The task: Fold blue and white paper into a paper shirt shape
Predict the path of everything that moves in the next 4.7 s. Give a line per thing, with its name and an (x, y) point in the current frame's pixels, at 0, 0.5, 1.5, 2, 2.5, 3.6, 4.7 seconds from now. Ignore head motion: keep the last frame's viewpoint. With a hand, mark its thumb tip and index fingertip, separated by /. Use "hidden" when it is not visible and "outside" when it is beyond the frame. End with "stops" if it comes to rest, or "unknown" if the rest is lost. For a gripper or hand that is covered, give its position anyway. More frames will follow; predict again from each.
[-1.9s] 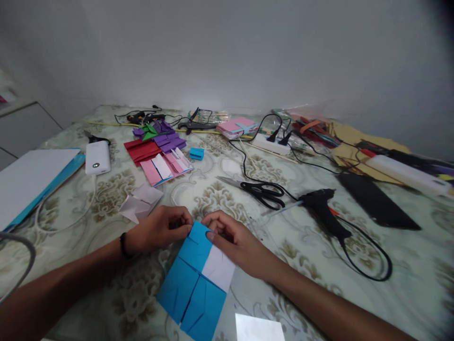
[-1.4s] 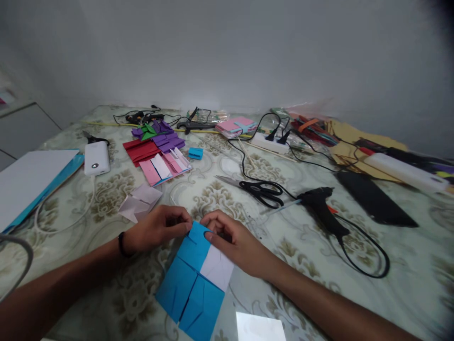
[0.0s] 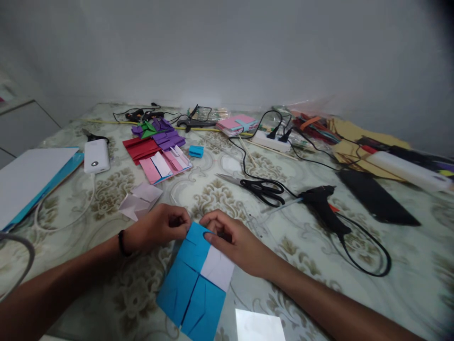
blue and white folded paper piece: (197, 279) (197, 279) (197, 280) (197, 280) (197, 279) (193, 273) (194, 260)
left hand: (193, 231)/(186, 235) (194, 234)/(187, 235) (193, 233)/(186, 236) (193, 234)/(186, 236) (190, 227)/(184, 233) (197, 226)/(180, 236) (198, 242)/(198, 211)
right hand: (203, 234)/(199, 227) (202, 234)/(198, 228) (202, 235)/(198, 227) (203, 235)/(198, 228) (202, 235)/(197, 227) (203, 233)/(200, 223) (200, 238)/(201, 213)

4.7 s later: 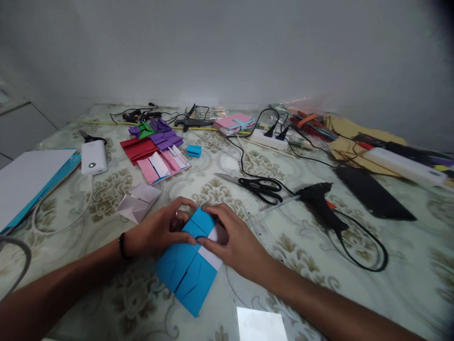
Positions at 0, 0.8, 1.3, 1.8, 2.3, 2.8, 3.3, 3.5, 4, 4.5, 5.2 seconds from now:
blue and white folded paper piece: (193, 260) (196, 259) (198, 264) (197, 264) (198, 264) (196, 256) (194, 220) (197, 220) (191, 226) (194, 238) (194, 243)
left hand: (196, 242)/(196, 211) (196, 243)/(196, 226) (194, 248)/(182, 242) (192, 236)/(191, 234) (189, 235)/(192, 232) (196, 242)/(203, 208) (168, 197)/(193, 207) (165, 200)/(190, 207) (158, 195)/(175, 187) (197, 236)/(200, 213) (195, 233)/(202, 212)
right hand: (198, 238)/(199, 212) (207, 223)/(205, 213) (214, 216)/(207, 213) (206, 224)/(207, 221) (204, 228)/(205, 230) (211, 219)/(209, 217) (221, 214)/(224, 209) (215, 225)/(224, 220) (214, 214)/(213, 205) (204, 241)/(197, 211) (206, 220)/(203, 205)

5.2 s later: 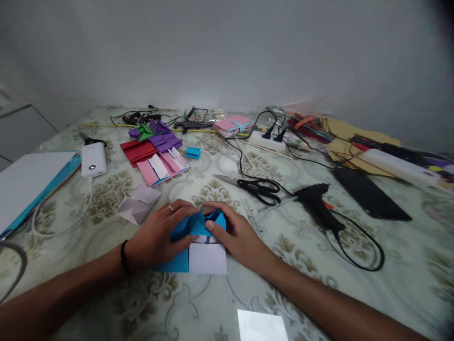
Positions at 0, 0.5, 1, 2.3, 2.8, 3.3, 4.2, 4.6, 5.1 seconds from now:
blue and white folded paper piece: (194, 243) (193, 245) (193, 246) (198, 230) (199, 227) (199, 226) (198, 227) (197, 225) (197, 224)
left hand: (195, 234)/(201, 213) (193, 229)/(198, 220) (190, 238)/(197, 215) (200, 256)/(192, 249) (199, 247)/(189, 244) (194, 244)/(196, 237) (198, 248)/(190, 244) (195, 236)/(194, 234) (196, 234)/(196, 229)
right hand: (205, 221)/(202, 206) (205, 232)/(198, 208) (207, 222)/(197, 214) (215, 211)/(206, 199) (216, 210)/(205, 200) (216, 210)/(204, 200) (215, 211)/(201, 200) (213, 218)/(201, 200) (207, 221)/(200, 203)

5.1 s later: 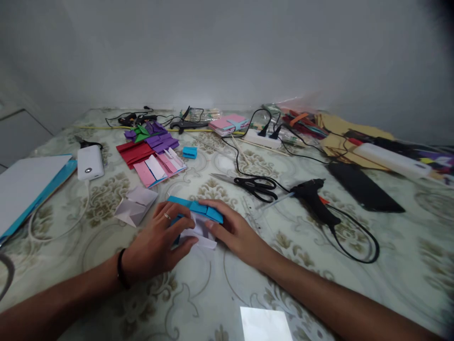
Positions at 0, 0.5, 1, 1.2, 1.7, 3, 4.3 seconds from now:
blue and white folded paper piece: (194, 224) (193, 227) (192, 228) (192, 227) (191, 228) (191, 237) (185, 232)
left hand: (194, 234)/(194, 229) (191, 230)/(194, 226) (191, 236)/(199, 233) (192, 238)/(200, 231) (194, 242)/(203, 230) (194, 241)/(198, 238) (121, 169)/(116, 159)
right hand: (205, 221)/(197, 203) (204, 224)/(195, 212) (205, 228)/(195, 210) (205, 222)/(195, 207) (204, 222)/(198, 206) (202, 227)/(193, 213) (202, 231)/(193, 222)

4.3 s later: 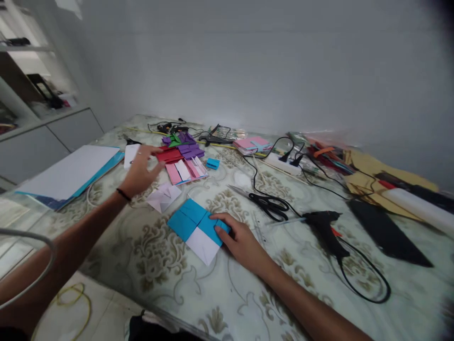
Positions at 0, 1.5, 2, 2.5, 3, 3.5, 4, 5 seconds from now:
blue and white folded paper piece: (198, 228) (197, 227) (200, 221) (210, 212) (213, 205) stops
large blue paper sheet: (92, 179) (60, 175) (52, 154) (124, 200) (218, 261) (225, 245) (244, 242) (246, 257)
left hand: (162, 164)/(160, 156) (40, 161)/(37, 165) (8, 133)/outside unknown
right hand: (216, 227)/(209, 219) (215, 228)/(208, 221) (221, 223)/(213, 218) (222, 225)/(218, 209) (242, 256)/(228, 225) (243, 245)/(217, 233) (253, 240)/(241, 214) (254, 226)/(248, 214)

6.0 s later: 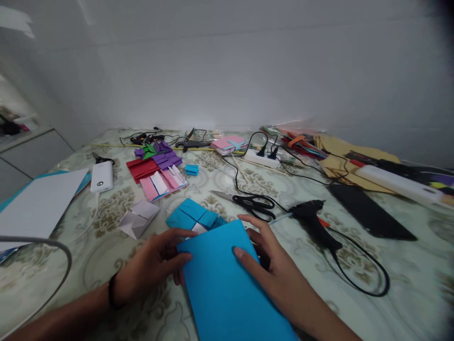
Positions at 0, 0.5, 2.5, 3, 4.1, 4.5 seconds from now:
large blue paper sheet: (228, 287) (227, 292) outside (184, 300) (207, 326) (213, 322)
left hand: (194, 255)/(197, 237) (191, 256)/(198, 244) (198, 297)/(219, 279) (184, 235)/(192, 225) (196, 260)/(206, 242) (196, 250)/(204, 232)
right hand: (235, 241)/(236, 215) (234, 248)/(225, 252) unknown

